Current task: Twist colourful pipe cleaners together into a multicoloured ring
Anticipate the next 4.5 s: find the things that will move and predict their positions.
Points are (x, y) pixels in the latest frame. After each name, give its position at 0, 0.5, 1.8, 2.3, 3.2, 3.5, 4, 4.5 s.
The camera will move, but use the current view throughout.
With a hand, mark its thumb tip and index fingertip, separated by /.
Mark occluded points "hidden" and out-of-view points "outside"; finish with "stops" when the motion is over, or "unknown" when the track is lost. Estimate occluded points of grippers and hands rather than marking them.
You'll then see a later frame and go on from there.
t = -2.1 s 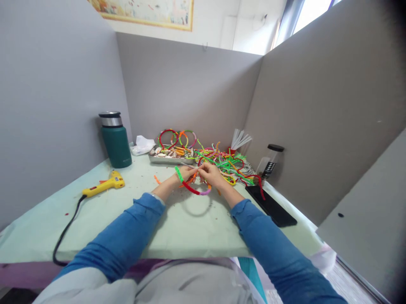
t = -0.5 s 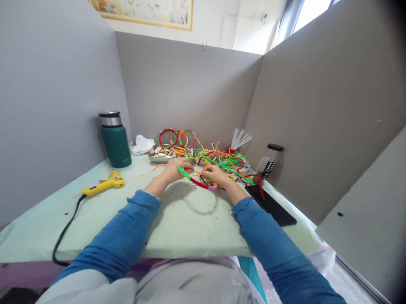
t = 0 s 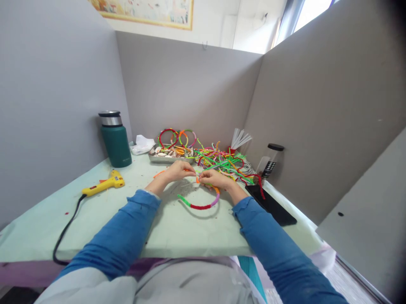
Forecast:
multicoloured pipe cleaner ring: (200, 207) (193, 206) (201, 206) (200, 207) (197, 200) (194, 198) (192, 196) (195, 191)
orange pipe cleaner: (166, 171) (165, 172) (181, 179) (176, 180) (179, 182) (190, 173) (188, 178) (180, 185)
left hand: (196, 174)/(195, 175) (192, 178)/(199, 178) (197, 175)/(192, 179) (197, 174)/(192, 177) (199, 168)/(198, 168) (198, 166)/(196, 169) (200, 168)/(197, 173) (202, 170)/(200, 177)
right hand: (201, 182)/(201, 183) (199, 180)/(200, 183) (196, 176)/(197, 180) (197, 175)/(196, 178) (200, 166)/(202, 169) (200, 166)/(202, 169) (198, 169)/(197, 169) (200, 168)/(201, 169)

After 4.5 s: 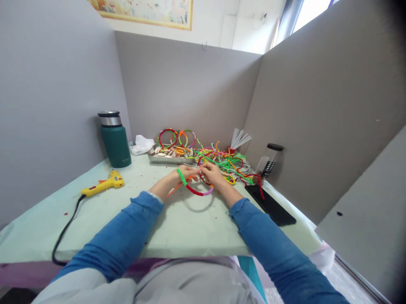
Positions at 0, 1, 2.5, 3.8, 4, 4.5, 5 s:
orange pipe cleaner: (180, 185) (168, 168) (164, 181) (158, 187) (158, 187) (158, 187) (164, 175)
left hand: (202, 170)/(200, 177) (198, 174)/(197, 177) (196, 171)/(196, 170) (199, 166)/(193, 174) stops
right hand: (200, 168)/(200, 169) (196, 177)/(198, 177) (198, 170)/(199, 170) stops

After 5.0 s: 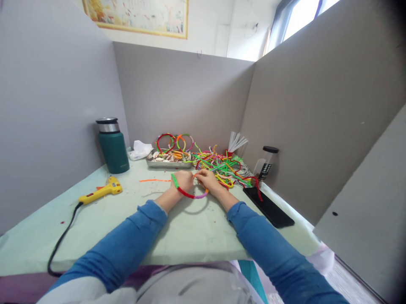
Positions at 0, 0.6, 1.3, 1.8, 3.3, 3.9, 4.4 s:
multicoloured pipe cleaner ring: (188, 195) (190, 192) (192, 191) (195, 190) (198, 213) stops
orange pipe cleaner: (162, 181) (164, 174) (164, 175) (164, 175) (154, 187) (178, 183) (180, 182)
right hand: (196, 175)/(197, 176) (197, 179)/(198, 179) (195, 180)/(197, 182) (196, 180)/(199, 181) (196, 185)/(194, 186) (195, 182)/(194, 184) (194, 178)/(194, 179)

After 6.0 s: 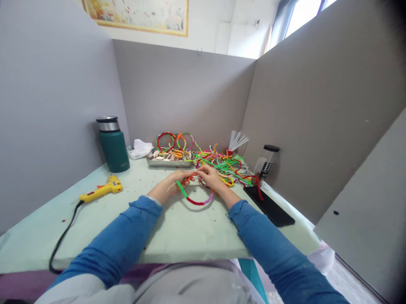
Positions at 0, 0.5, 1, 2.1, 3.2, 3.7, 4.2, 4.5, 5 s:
multicoloured pipe cleaner ring: (195, 203) (196, 202) (195, 206) (193, 210) (193, 209) (193, 209) (194, 208) (193, 209) (197, 214)
orange pipe cleaner: (187, 179) (190, 181) (186, 187) (162, 182) (163, 180) (161, 185) (162, 183) (162, 184) (188, 182)
left hand: (196, 172)/(196, 175) (196, 168)/(199, 175) (198, 183)/(194, 189) (193, 181)/(191, 180) (192, 179)/(190, 179) (194, 180)/(191, 182) (191, 180)/(190, 182) (192, 179)/(191, 179) (192, 181)/(190, 185)
right hand: (198, 172)/(198, 173) (199, 172)/(199, 173) (198, 177)/(198, 178) (195, 179)/(195, 181) (197, 179)/(196, 182) (195, 180)/(196, 183) stops

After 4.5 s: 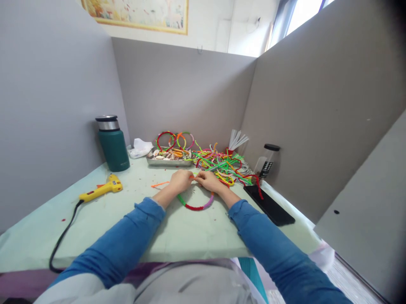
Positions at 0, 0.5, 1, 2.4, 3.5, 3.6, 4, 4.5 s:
multicoloured pipe cleaner ring: (193, 209) (197, 213) (195, 210) (197, 201) (196, 206) (196, 207) stops
orange pipe cleaner: (162, 183) (188, 181) (184, 178) (180, 190) (158, 185) (159, 184) stops
left hand: (192, 178)/(192, 179) (193, 180)/(190, 185) (192, 174)/(192, 180) (194, 163)/(201, 173) (191, 177)/(191, 181) (190, 176)/(189, 180) (194, 181)/(193, 178) (194, 182)/(192, 181)
right hand: (196, 179)/(197, 182) (194, 181)/(194, 184) (196, 175)/(196, 177) (201, 170)/(198, 170) (198, 177)/(195, 178) (197, 177)/(194, 178) (197, 181)/(195, 182) (196, 181)/(195, 183)

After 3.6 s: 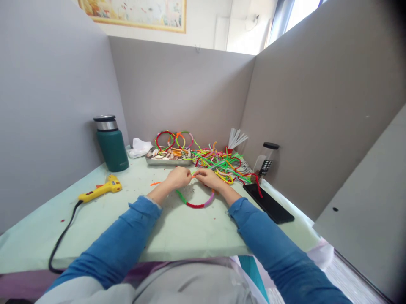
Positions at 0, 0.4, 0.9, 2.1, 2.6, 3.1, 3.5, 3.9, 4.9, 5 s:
multicoloured pipe cleaner ring: (195, 206) (197, 209) (195, 209) (193, 207) (195, 211) (198, 208) (197, 206) (197, 201) (192, 194) (192, 196)
orange pipe cleaner: (159, 183) (161, 180) (161, 181) (164, 176) (190, 180) (186, 180) (175, 192) (177, 190) (195, 172) (195, 171)
left hand: (190, 176)/(189, 179) (194, 180)/(192, 177) (193, 181)/(192, 180) (193, 180)/(190, 181) (193, 180)/(190, 182) (191, 177)/(188, 178) (193, 173)/(194, 172) (194, 172)/(195, 169) stops

